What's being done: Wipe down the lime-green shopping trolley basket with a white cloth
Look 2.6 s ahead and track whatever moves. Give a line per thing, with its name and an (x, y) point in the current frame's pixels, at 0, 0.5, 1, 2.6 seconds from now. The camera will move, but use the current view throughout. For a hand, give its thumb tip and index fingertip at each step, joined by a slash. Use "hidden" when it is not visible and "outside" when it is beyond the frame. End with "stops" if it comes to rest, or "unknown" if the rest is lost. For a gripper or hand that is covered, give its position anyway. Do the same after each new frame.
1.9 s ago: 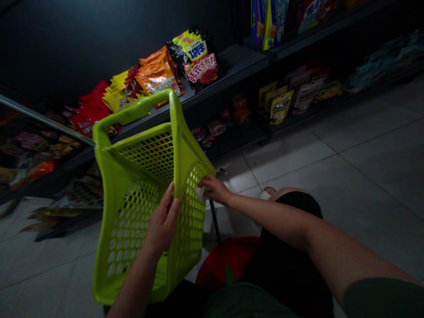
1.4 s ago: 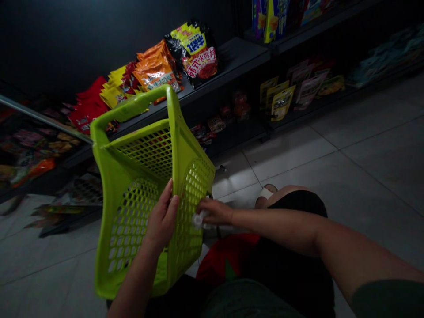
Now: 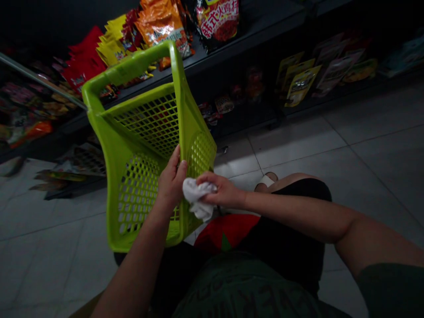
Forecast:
lime-green shopping trolley: (154, 152) (154, 149) (152, 166) (172, 165)
white cloth: (198, 196) (194, 243) (213, 162) (220, 106)
left hand: (185, 161)/(179, 144) (185, 158)/(180, 141) (186, 168)/(181, 150) (193, 184)/(193, 166)
right hand: (199, 203)/(195, 193) (207, 233)/(199, 233) (216, 164)/(213, 157) (219, 121)/(216, 113)

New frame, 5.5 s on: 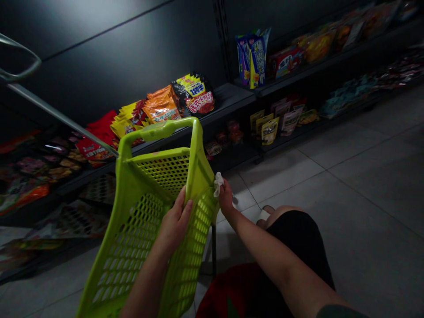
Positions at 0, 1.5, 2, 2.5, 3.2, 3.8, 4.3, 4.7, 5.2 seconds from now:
lime-green shopping trolley: (159, 221) (164, 227) (155, 232) (143, 235) (107, 265) (82, 276) (83, 270) (85, 269) (81, 273)
white cloth: (218, 184) (233, 177) (222, 188) (211, 171) (173, 240) (131, 148) (127, 164) (124, 177) (126, 246)
left hand: (190, 201)/(185, 186) (205, 215)/(202, 192) (195, 231)/(199, 205) (161, 248)/(167, 225) (131, 232)/(154, 214) (141, 258)/(153, 244) (151, 260)/(149, 254) (155, 262)/(150, 257) (152, 254)/(149, 249)
right hand: (221, 183)/(219, 177) (235, 182)/(232, 174) (223, 197)/(217, 185) (220, 174)/(203, 173) (187, 222)/(169, 236) (137, 146)/(132, 148) unknown

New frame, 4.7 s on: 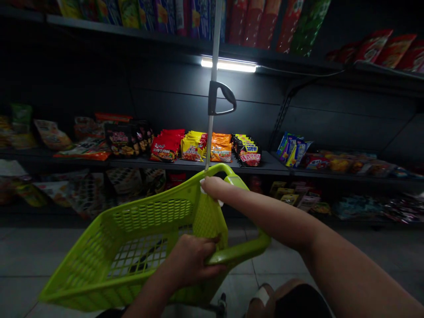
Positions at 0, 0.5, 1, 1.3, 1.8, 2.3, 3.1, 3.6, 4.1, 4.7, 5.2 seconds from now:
lime-green shopping trolley: (162, 243) (164, 245) (179, 254) (185, 251) (185, 241) (188, 241) (198, 239) (203, 241) (201, 242) (213, 244) (213, 242)
white cloth: (204, 185) (223, 240) (275, 241) (248, 234) (279, 254) (249, 211) (219, 285) (223, 298) (236, 270) (257, 225) (255, 235)
left hand: (222, 267)/(210, 262) (222, 259)/(209, 255) (228, 256)/(222, 235) (237, 244)/(237, 215) (228, 241)/(230, 220) (230, 236)/(231, 232) (238, 237)/(235, 234) (240, 248)/(238, 245) (235, 272)/(239, 269) (216, 287)/(221, 294) (195, 283)/(204, 286)
right hand: (210, 191)/(205, 192) (234, 246)/(224, 239) (285, 232)/(278, 226) (267, 217)/(239, 214) (281, 248)/(273, 235) (251, 206)/(241, 203) (218, 265)/(213, 267) (218, 276)/(212, 279) unknown

